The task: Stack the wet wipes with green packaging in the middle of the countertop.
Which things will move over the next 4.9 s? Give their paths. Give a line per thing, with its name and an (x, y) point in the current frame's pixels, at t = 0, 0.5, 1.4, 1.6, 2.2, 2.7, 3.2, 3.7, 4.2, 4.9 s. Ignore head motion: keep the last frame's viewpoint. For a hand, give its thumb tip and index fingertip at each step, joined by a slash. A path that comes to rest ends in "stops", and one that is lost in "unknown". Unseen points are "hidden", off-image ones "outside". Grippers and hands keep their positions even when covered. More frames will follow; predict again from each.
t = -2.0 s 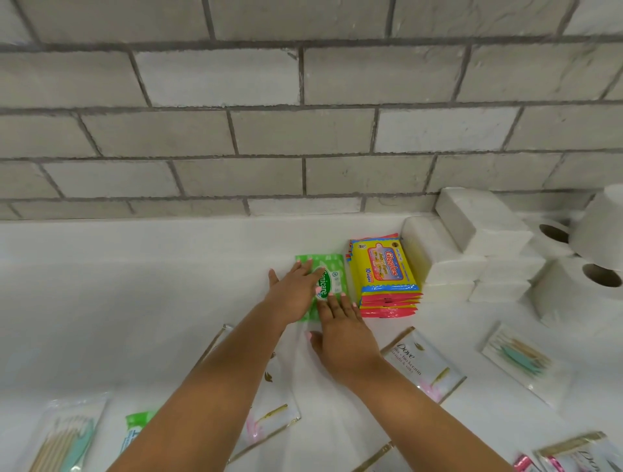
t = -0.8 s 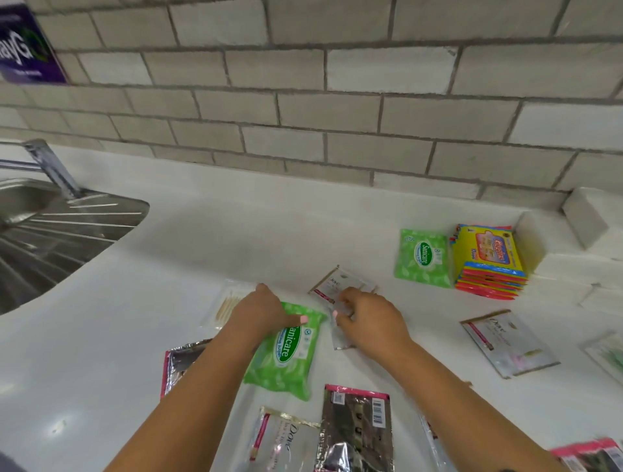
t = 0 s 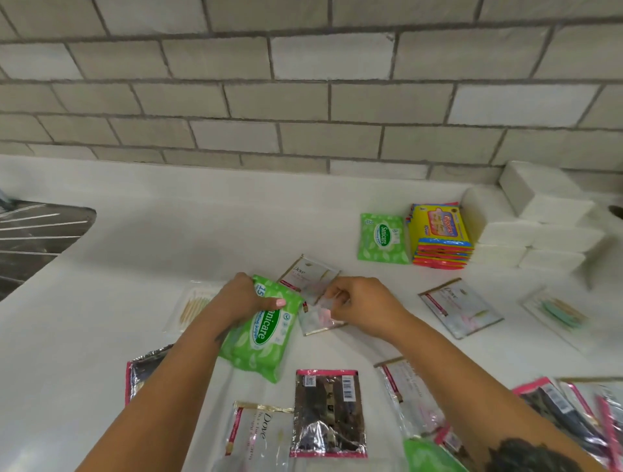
green Sanicare wet wipes pack: (263, 328) (309, 320) (322, 316) (330, 315) (334, 307) stops
green Sanicare wet wipes pack: (430, 457) outside (424, 401) (411, 370) (376, 276) (369, 263) (379, 265) (383, 230) (385, 220) (386, 221)
left hand: (294, 305)/(261, 299) (337, 300)/(312, 292) (349, 291)/(323, 283) (347, 288)/(322, 263) (330, 247)/(357, 272) (353, 256)/(354, 259) (363, 241)/(356, 262) (370, 233)/(368, 235) (371, 225)/(368, 228) (375, 228)/(370, 215)
right hand: (334, 307)/(324, 296) (420, 461)/(408, 420) (395, 342)/(396, 333) (401, 311)/(402, 304) (415, 286)/(419, 271) (394, 267)/(413, 241) (389, 265)/(390, 244) (396, 239)/(404, 230) (402, 269)/(387, 241) (398, 258)/(394, 240)

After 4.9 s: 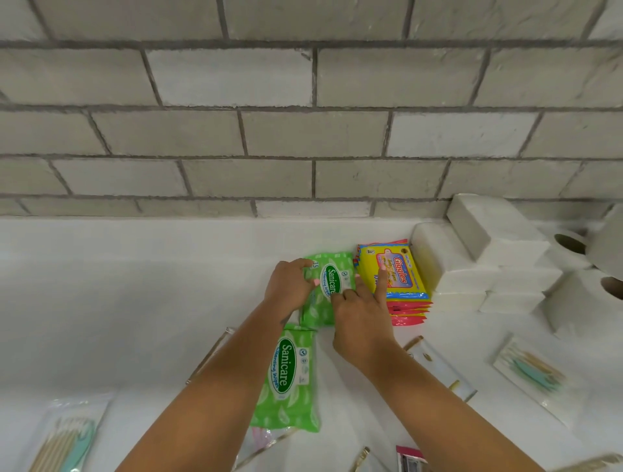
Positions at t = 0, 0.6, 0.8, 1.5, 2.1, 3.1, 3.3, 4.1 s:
green Sanicare wet wipes pack: (287, 375) (286, 364) (283, 358) (303, 305) (328, 283) (329, 277) (327, 276) (325, 282)
green Sanicare wet wipes pack: (328, 286) (330, 306) (330, 306) (330, 306) hidden hidden hidden hidden
left hand: (319, 279)/(312, 262) (270, 326)/(259, 308) (263, 339)/(250, 322) (271, 299)/(282, 287) (305, 279)/(325, 269) (330, 312)/(321, 263) (328, 314)/(320, 264) (317, 316)/(305, 263)
right hand: (349, 321)/(342, 296) (301, 350)/(303, 327) (273, 393)/(292, 338) (311, 347)/(307, 292) (343, 296)/(338, 266) (347, 299)/(338, 268) (345, 296)/(334, 261) (341, 300)/(337, 262)

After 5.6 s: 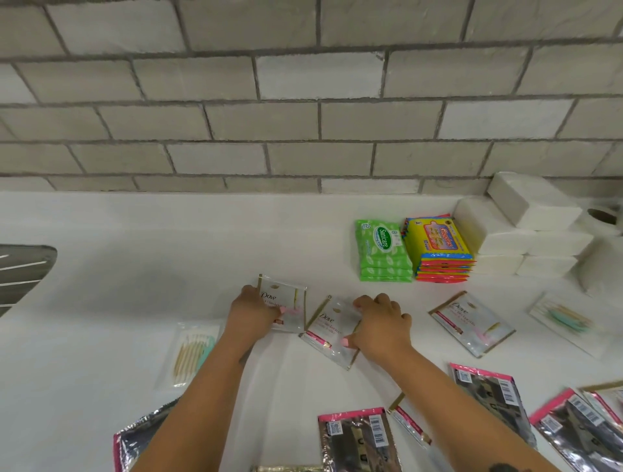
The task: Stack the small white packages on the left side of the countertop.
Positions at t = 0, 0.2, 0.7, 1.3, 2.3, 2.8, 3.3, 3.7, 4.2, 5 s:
white Dove sachet: (283, 304) (279, 300) (268, 280) (274, 275) (327, 238) stops
white Dove sachet: (333, 329) (326, 323) (321, 271) (323, 241) hidden hidden hidden hidden hidden hidden
left hand: (287, 307)/(260, 299) (277, 304)/(258, 290) (266, 284)/(250, 264) (273, 277)/(256, 258) (323, 242)/(301, 236) (315, 249)/(312, 232) (319, 256)/(313, 233) (309, 251)/(310, 233) (401, 280)/(403, 270) (478, 326)/(449, 309)
right hand: (339, 335)/(355, 297) (337, 333)/(332, 310) (320, 283)/(316, 266) (311, 253)/(318, 238) (327, 264)/(325, 248) (330, 266)/(333, 246) (325, 260)/(330, 244) (326, 265)/(320, 243) (415, 294)/(408, 264) (519, 332)/(514, 300)

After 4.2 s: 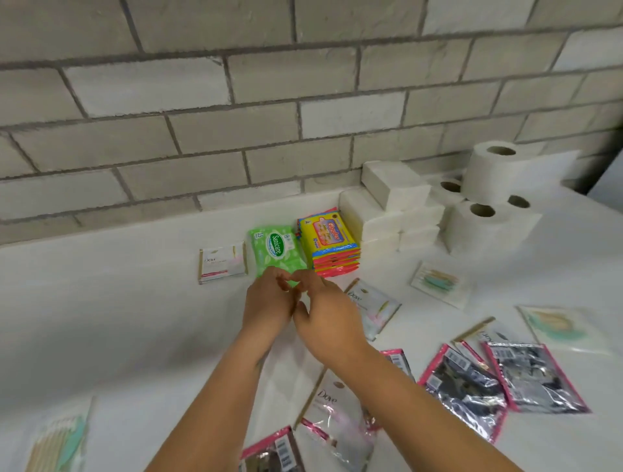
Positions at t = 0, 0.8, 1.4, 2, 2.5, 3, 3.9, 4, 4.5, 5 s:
white Dove sachet: (372, 307) (366, 308) (376, 306) (386, 308) (378, 307) (379, 323) (317, 325) (311, 326) (229, 301) (209, 255)
white Dove sachet: (484, 341) (484, 341) (471, 343) (472, 340) (473, 301) (395, 309) (316, 321) (310, 323) (229, 298) (208, 251)
left hand: (292, 286)/(292, 276) (373, 309)/(347, 299) (386, 304)/(371, 294) (386, 295)/(377, 289) (370, 289)/(367, 287) (387, 297)/(379, 291) (317, 330)/(307, 311) (312, 329)/(297, 310) (239, 308)/(240, 299) (214, 253)/(214, 254)
right hand: (299, 300)/(289, 271) (393, 311)/(385, 282) (487, 325)/(495, 316) (475, 316)/(489, 321) (472, 266)/(474, 266) (367, 281)/(364, 282) (333, 319)/(327, 309) (329, 317)/(324, 305) (271, 319)/(246, 300) (241, 268)/(219, 261)

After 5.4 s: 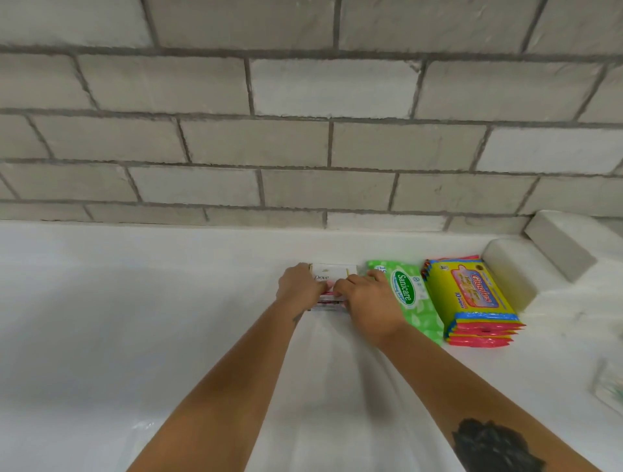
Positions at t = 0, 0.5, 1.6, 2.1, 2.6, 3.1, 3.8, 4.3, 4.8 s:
left hand: (334, 283)/(322, 279) (326, 317)/(322, 270) (168, 445)/(163, 398) outside outside outside outside outside outside
right hand: (356, 316)/(340, 303) (343, 302)/(336, 288) (301, 388)/(298, 351) outside/(325, 434) outside outside outside/(460, 457) outside outside

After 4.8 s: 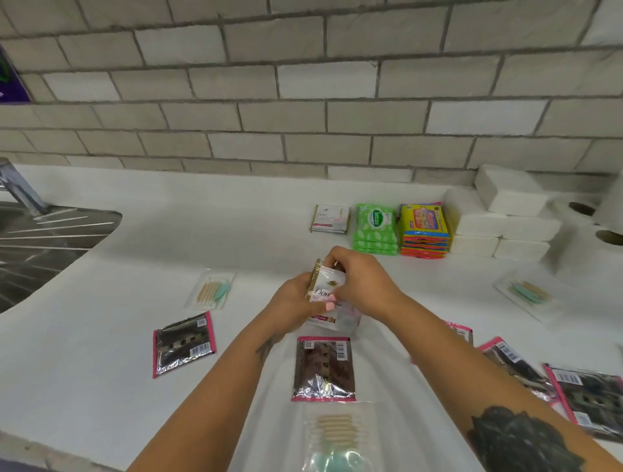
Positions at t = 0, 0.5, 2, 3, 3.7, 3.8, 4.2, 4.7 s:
white Dove sachet: (324, 300) (328, 281) (328, 218) (331, 218) (331, 216) stops
white Dove sachet: (333, 295) (329, 280) (329, 217) (332, 216) (332, 214) stops
left hand: (336, 305)/(334, 283) (325, 285)/(326, 269) (326, 216)/(325, 214) (321, 215)/(321, 207) (324, 214)/(324, 202) (325, 212)/(322, 199) (323, 206)/(326, 195) (341, 288)/(340, 275)
right hand: (333, 294)/(324, 270) (346, 285)/(342, 266) (346, 242)/(337, 224) (341, 217)/(339, 215) (333, 214)/(336, 206) (333, 212)/(337, 204) (337, 210)/(340, 193) (356, 255)/(360, 240)

